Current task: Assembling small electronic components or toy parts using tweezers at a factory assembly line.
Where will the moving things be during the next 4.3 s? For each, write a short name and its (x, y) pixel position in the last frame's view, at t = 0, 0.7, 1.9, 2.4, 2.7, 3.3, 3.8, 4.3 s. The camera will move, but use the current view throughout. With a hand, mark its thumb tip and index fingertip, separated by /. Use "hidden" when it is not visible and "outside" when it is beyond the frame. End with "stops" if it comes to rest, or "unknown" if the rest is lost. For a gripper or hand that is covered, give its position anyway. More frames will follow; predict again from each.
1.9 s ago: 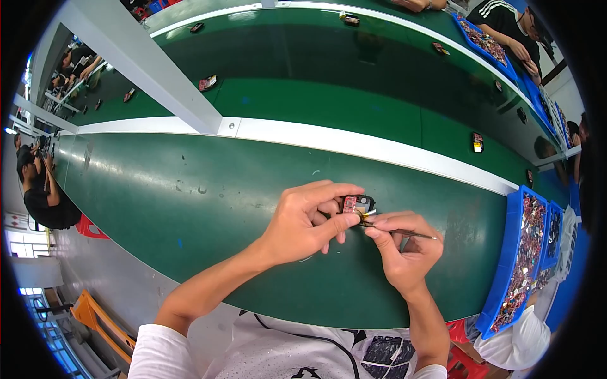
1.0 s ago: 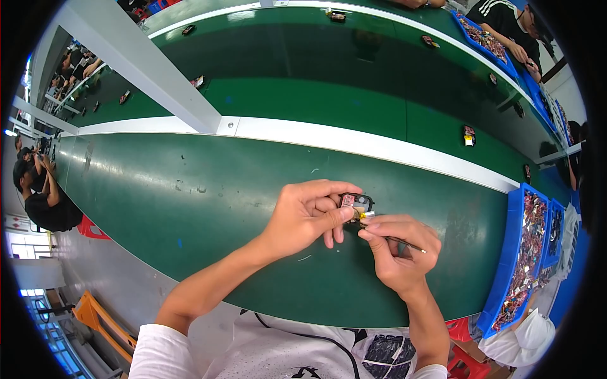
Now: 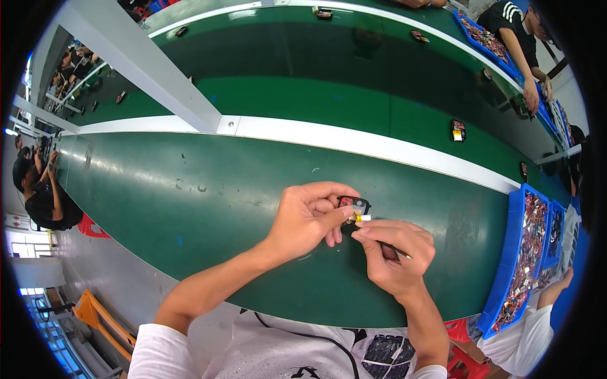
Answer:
black tweezers: (387, 245) (363, 232) (385, 226) (395, 214) (397, 212) (396, 210) (399, 216) (396, 230)
black casing with circuit board: (354, 209) (292, 81) (261, 78) stops
black casing with circuit board: (458, 131) (458, 131) (361, 175) (349, 199) (351, 199) (355, 202) (357, 205) (354, 208)
left hand: (349, 209)/(357, 197) (288, 65)/(279, 54) (351, 161)/(350, 158) (342, 196)/(344, 187) (344, 198)/(346, 187) (347, 205)/(351, 190) stops
right hand: (363, 229)/(365, 232) (356, 223)/(361, 225) (359, 226)/(369, 220) (377, 212)/(386, 209) (375, 212)/(384, 207) (377, 209)/(382, 206) (376, 214)/(384, 212) (370, 223)/(377, 224)

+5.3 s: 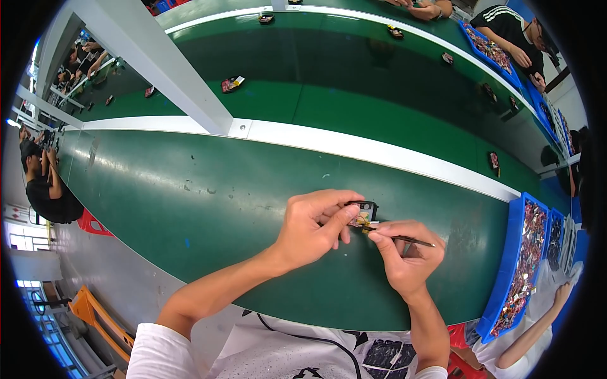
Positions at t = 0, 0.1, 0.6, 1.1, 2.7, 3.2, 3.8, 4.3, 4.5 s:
black tweezers: (399, 237) (399, 235) (397, 237) (395, 241) (345, 235) (342, 238) (392, 228) (394, 222) (396, 222)
black casing with circuit board: (363, 214) (362, 213) (360, 212) (360, 214) (271, 79) stops
black casing with circuit board: (494, 161) (494, 161) (494, 161) (494, 161) (494, 161) (496, 166) (398, 205) (354, 216) (355, 216)
left hand: (353, 209)/(360, 199) (352, 208)/(359, 198) (350, 205)/(358, 196) (352, 206)/(359, 200) (365, 75)/(351, 67) (457, 140)/(448, 135) (357, 173)/(354, 171) (346, 202)/(344, 196) (347, 204)/(345, 197)
right hand: (375, 230)/(383, 230) (375, 229)/(384, 228) (372, 232)/(381, 228) (371, 232)/(377, 234) (341, 253)/(335, 245) (343, 241)/(343, 239) (369, 226)/(376, 223) (376, 221)/(385, 218) (377, 221)/(386, 218)

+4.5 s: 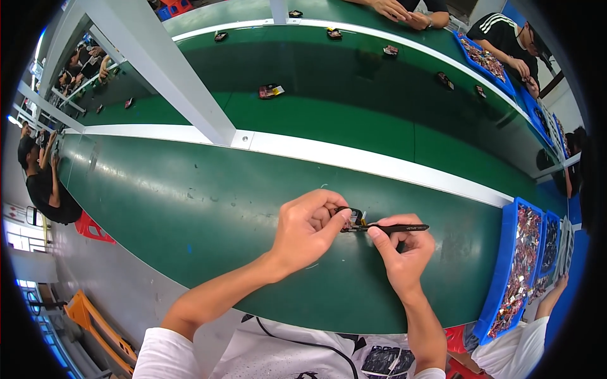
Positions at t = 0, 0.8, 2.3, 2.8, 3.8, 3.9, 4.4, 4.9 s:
black tweezers: (391, 228) (397, 225) (396, 242) (392, 241) (386, 257) (384, 258) (377, 259) (393, 229)
black casing with circuit board: (351, 220) (358, 222) (358, 221) (356, 221) (352, 223) (351, 223) (353, 228) (325, 107)
left hand: (344, 212)/(342, 206) (347, 215)/(346, 210) (349, 214)/(358, 207) (345, 212)/(355, 206) (352, 227)/(356, 210) (351, 227)/(354, 211) (348, 225)/(350, 213) (328, 107)/(315, 96)
right hand: (373, 228)/(382, 225) (376, 226)/(383, 223) (371, 238)/(380, 237) (368, 238)/(377, 234) (361, 243)/(364, 244) (359, 244)/(362, 245) (356, 246)/(358, 246) (376, 222)/(385, 219)

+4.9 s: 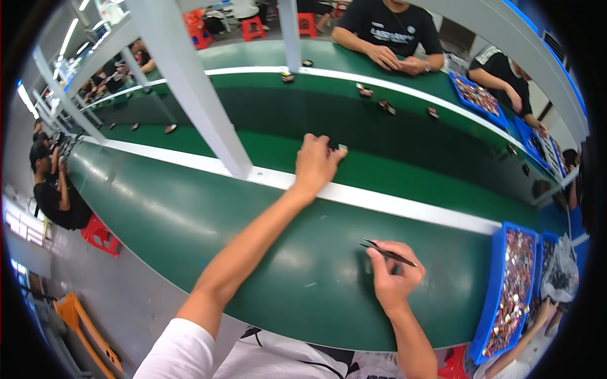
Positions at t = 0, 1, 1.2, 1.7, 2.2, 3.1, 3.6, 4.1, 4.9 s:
black tweezers: (389, 254) (389, 251) (391, 251) (392, 249) (392, 252) (393, 257) (398, 258) (398, 258) (404, 259)
black casing with circuit board: (336, 153) (320, 149) stops
left hand: (339, 152)/(328, 142) (351, 254)/(351, 252) (354, 255)/(353, 253) (352, 252)/(355, 246) (356, 257)/(356, 254) (354, 262)/(357, 262) (358, 261)/(361, 258) (357, 260)/(362, 256) (365, 261)/(368, 263)
right hand: (374, 248)/(382, 245) (373, 253)/(381, 249) (378, 253)/(386, 247) (382, 252)/(390, 244) (379, 255)/(387, 248) (391, 257)/(391, 254) (384, 265)/(393, 256) (382, 264)/(390, 257) (407, 252)/(397, 259)

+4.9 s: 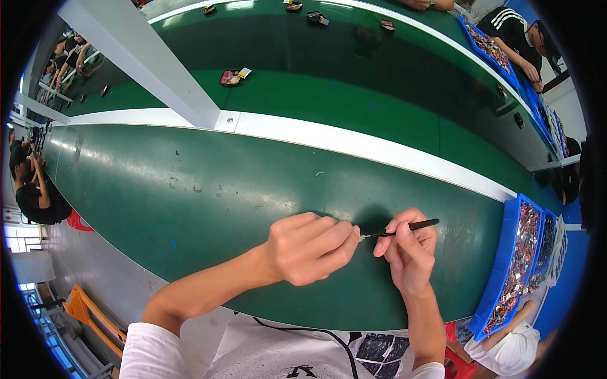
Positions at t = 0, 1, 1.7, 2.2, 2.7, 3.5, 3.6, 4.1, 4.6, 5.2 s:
left hand: (347, 231)/(350, 236) (350, 227)/(360, 212) (356, 234)/(358, 230) (352, 224)/(356, 221) (359, 218)/(367, 210) (360, 222)/(365, 219) (362, 222)/(367, 217) (364, 224)/(369, 215) (358, 223)/(364, 214) (351, 223)/(357, 219)
right hand: (405, 221)/(390, 229) (423, 217)/(400, 240) (416, 217)/(395, 237) (405, 220)/(385, 216) (408, 218)/(392, 211) (390, 227)/(385, 215) (392, 226)/(387, 215) (384, 227)/(387, 214) (375, 231)/(381, 222) (369, 233)/(375, 224)

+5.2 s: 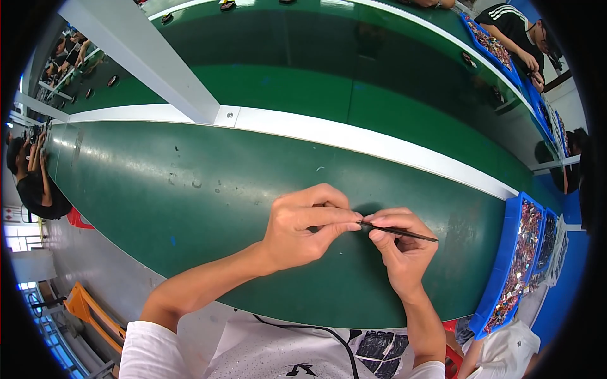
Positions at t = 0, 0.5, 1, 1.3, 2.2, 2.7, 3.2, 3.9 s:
black tweezers: (398, 231) (394, 227) (392, 223) (389, 224) stops
left hand: (351, 220)/(357, 216) (348, 227)/(353, 212) (340, 226)/(349, 214) (336, 226)/(345, 216) (335, 224)/(335, 220) (334, 224)/(333, 219) (340, 233)/(338, 222) (337, 227)/(337, 222)

